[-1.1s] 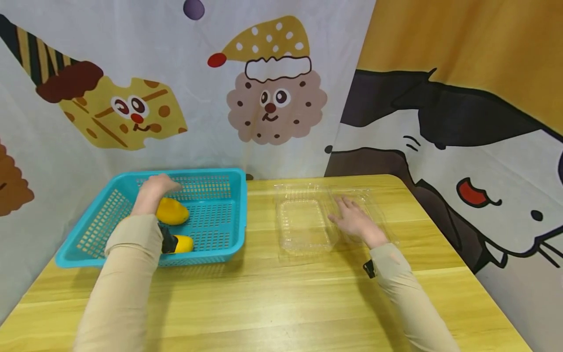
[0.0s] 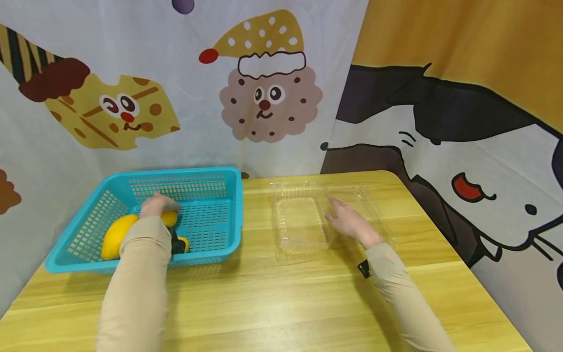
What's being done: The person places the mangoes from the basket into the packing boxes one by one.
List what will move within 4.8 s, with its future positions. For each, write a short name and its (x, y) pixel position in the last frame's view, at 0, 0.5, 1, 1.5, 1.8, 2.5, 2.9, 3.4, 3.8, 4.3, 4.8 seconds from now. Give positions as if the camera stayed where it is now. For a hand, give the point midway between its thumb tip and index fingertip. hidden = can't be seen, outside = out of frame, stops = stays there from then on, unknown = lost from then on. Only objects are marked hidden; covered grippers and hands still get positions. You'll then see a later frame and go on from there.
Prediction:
yellow mango: (166, 216) (162, 200) (166, 187) (195, 172) (217, 169) (250, 173) (266, 177) (283, 185) (297, 195) (304, 202) (310, 208)
left hand: (163, 200) (161, 185) (167, 171) (198, 157) (220, 157) (255, 160) (272, 166) (289, 173) (302, 185) (308, 196) (312, 198)

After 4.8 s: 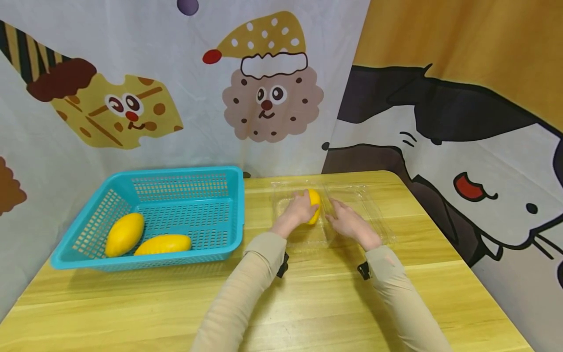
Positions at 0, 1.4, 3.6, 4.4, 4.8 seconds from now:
yellow mango: (125, 235) (125, 235) (149, 223) (155, 210) (169, 199)
left hand: (313, 197) (255, 179) (143, 225) (155, 202) (178, 185)

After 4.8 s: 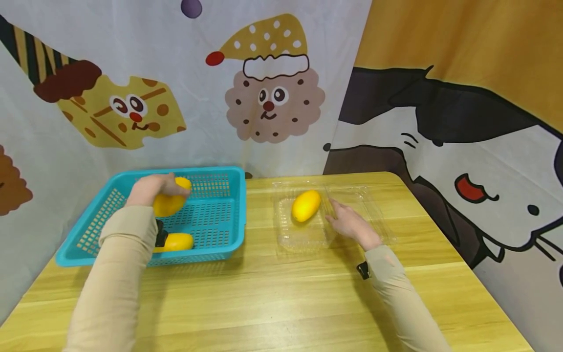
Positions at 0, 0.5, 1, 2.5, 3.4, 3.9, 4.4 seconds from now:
yellow mango: (172, 198) (195, 188) (225, 181) (284, 195) (288, 206) stops
left hand: (180, 185) (206, 175) (235, 172) (292, 181) (297, 188) (296, 192) (292, 189)

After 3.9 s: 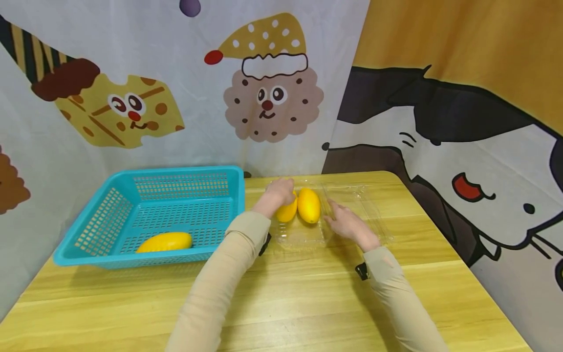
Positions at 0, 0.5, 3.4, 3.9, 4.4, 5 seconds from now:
yellow mango: (165, 243) (165, 243) hidden (168, 239) (171, 232) (187, 221)

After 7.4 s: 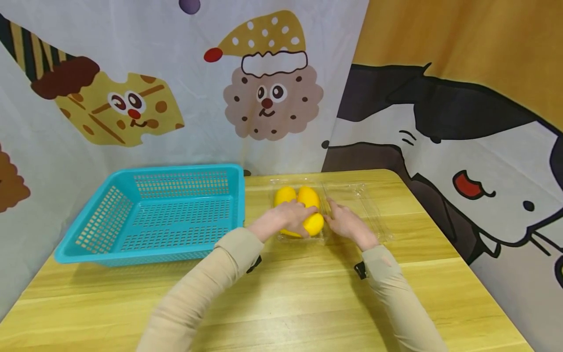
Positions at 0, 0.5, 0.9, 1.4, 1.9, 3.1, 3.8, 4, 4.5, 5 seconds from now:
clear plastic clamshell box: (326, 214) (326, 214) (326, 214) (326, 214) (326, 214) (326, 213) (328, 210) (328, 207) (322, 202) (308, 201)
left hand: (316, 225) (313, 227) (307, 214) (282, 199) (273, 205) stops
right hand: (327, 205) (327, 206) (327, 206) (327, 206) (328, 203) (375, 207) (392, 196) (388, 187) (366, 165) (339, 172)

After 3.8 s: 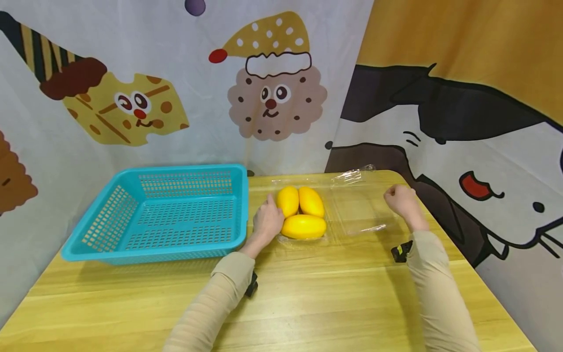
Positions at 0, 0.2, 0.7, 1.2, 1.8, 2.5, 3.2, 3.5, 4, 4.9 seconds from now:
clear plastic clamshell box: (332, 211) (332, 208) (325, 203) (311, 202) (303, 210) stops
left hand: (277, 205) (277, 205) (277, 205) (276, 203) (274, 202) (281, 229) (284, 240) (284, 240) (280, 228) (281, 179)
right hand: (396, 197) (392, 189) (370, 166) (343, 173) (330, 192) (328, 196) (327, 197) unknown

